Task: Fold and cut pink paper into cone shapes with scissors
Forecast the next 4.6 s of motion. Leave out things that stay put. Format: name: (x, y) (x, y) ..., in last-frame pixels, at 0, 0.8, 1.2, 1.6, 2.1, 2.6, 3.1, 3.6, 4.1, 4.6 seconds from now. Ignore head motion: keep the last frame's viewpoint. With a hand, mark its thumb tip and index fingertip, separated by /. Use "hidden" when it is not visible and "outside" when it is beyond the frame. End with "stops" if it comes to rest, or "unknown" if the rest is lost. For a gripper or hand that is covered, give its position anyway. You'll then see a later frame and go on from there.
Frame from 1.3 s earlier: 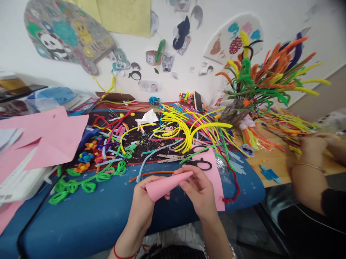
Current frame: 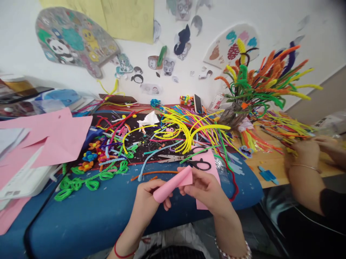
small pink paper square: (173, 184) (181, 185) (176, 185) (172, 190) (173, 165) (171, 163) stops
long pink paper rectangle: (209, 173) (209, 173) (209, 173) (209, 173) (209, 173) (209, 173) (237, 185) (264, 209) (242, 188) (197, 167)
left hand: (168, 192)/(173, 194) (171, 191)/(181, 176) (164, 189)/(173, 181) (156, 182)/(159, 181) (112, 160)/(108, 158) (120, 163)/(117, 156) (188, 187)/(193, 184) (208, 182)/(195, 171) (200, 185)/(200, 182) (171, 174)/(167, 171)
right hand: (183, 189)/(179, 170) (188, 166)/(183, 170) (187, 171)/(182, 161) (185, 180)/(181, 166) (184, 170)/(187, 155) (198, 186)/(199, 165) (249, 214)/(232, 199) (259, 202)/(273, 180) unknown

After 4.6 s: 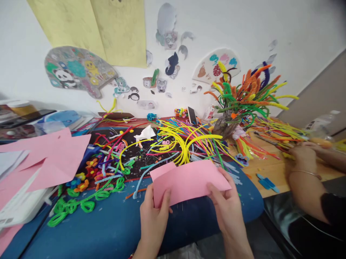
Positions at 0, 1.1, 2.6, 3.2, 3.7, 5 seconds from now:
long pink paper rectangle: (189, 181) (170, 183) (171, 192) (175, 187) (177, 215) (164, 199)
left hand: (167, 189)/(163, 186) (163, 183)/(167, 181) (156, 186)/(154, 184) (156, 204)/(144, 183) (150, 195)/(147, 185) (143, 227)/(140, 205)
right hand: (212, 181)/(220, 169) (182, 194)/(178, 177) (185, 187)/(175, 175) (188, 180)/(179, 179) (195, 197)/(188, 200) (182, 200)/(185, 188)

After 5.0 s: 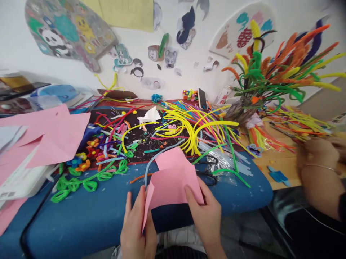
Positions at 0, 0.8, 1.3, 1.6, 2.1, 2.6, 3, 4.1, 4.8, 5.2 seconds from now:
long pink paper rectangle: (170, 187) (166, 200) (170, 198) (171, 198) (156, 201) (148, 198) (152, 197) (162, 222) (172, 217) (168, 224)
left hand: (147, 210)/(144, 190) (154, 214)/(167, 191) (169, 217)/(171, 189) (165, 217)/(171, 188) (152, 201)/(157, 183) (147, 194)/(127, 173) (134, 195)/(140, 192) (158, 218)/(164, 216) (163, 221)/(172, 203) (171, 219)/(176, 205)
right hand: (188, 188)/(192, 176) (172, 211)/(160, 201) (174, 203)/(166, 197) (178, 204)/(174, 195) (166, 207)/(169, 195) (163, 189)/(157, 193) (168, 190)/(158, 188) (184, 225)/(171, 200) (188, 199)/(177, 190) (182, 233)/(170, 192)

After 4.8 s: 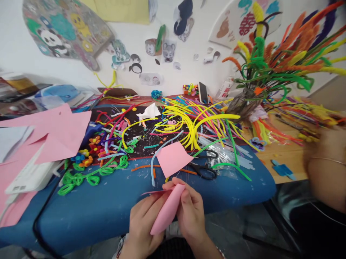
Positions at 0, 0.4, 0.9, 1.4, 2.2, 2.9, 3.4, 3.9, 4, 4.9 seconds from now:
long pink paper rectangle: (168, 209) (163, 215) (164, 218) (163, 222) (163, 225) (163, 222) (162, 224) (164, 226) (163, 226) (170, 232)
left hand: (160, 212)/(169, 196) (167, 210)/(172, 197) (165, 209)/(168, 195) (163, 212)/(170, 211) (161, 215)/(160, 224) (161, 209)/(163, 205) (164, 218)/(169, 213) (170, 227)/(171, 226) (168, 226)/(172, 225) (169, 228)/(174, 214)
right hand: (183, 192)/(173, 183) (176, 223)/(165, 184) (174, 231)/(172, 192) (174, 226)/(173, 197) (173, 231)/(165, 199) (174, 224)/(169, 199) (176, 226)/(177, 199) (173, 219)/(165, 194) (171, 217)/(164, 193) (167, 226)/(158, 194)

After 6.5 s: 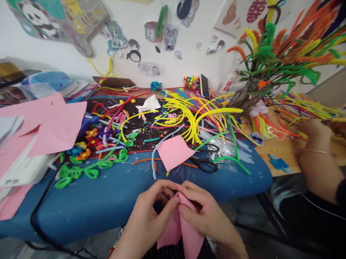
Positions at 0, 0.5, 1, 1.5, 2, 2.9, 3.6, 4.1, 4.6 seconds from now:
long pink paper rectangle: (183, 227) (172, 211) (172, 202) (178, 191) (173, 199) (176, 188) (186, 191) (186, 215) (184, 227)
left hand: (176, 197)/(179, 190) (173, 194)/(177, 198) (171, 188)/(175, 195) (156, 182)/(158, 184) (151, 181)/(153, 188) (150, 187)/(156, 185) (171, 199)/(174, 186) (194, 236)/(186, 236) (190, 253)/(187, 244)
right hand: (180, 203)/(174, 209) (179, 196)/(170, 177) (177, 191)/(169, 170) (188, 196)/(192, 185) (174, 231)/(168, 189) (183, 202)/(185, 178) (193, 181)/(192, 175) (191, 192)/(186, 208) (183, 211)/(177, 217)

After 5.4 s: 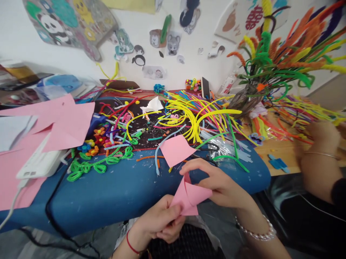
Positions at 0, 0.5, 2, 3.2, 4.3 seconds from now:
long pink paper rectangle: (188, 196) (185, 190) (181, 215) (195, 222) (175, 190)
left hand: (177, 203)/(174, 223) (188, 200)/(184, 196) (163, 195)/(178, 199) (172, 193)/(178, 202) (158, 176)/(157, 168)
right hand: (197, 185)/(196, 201) (192, 180)/(185, 182) unknown

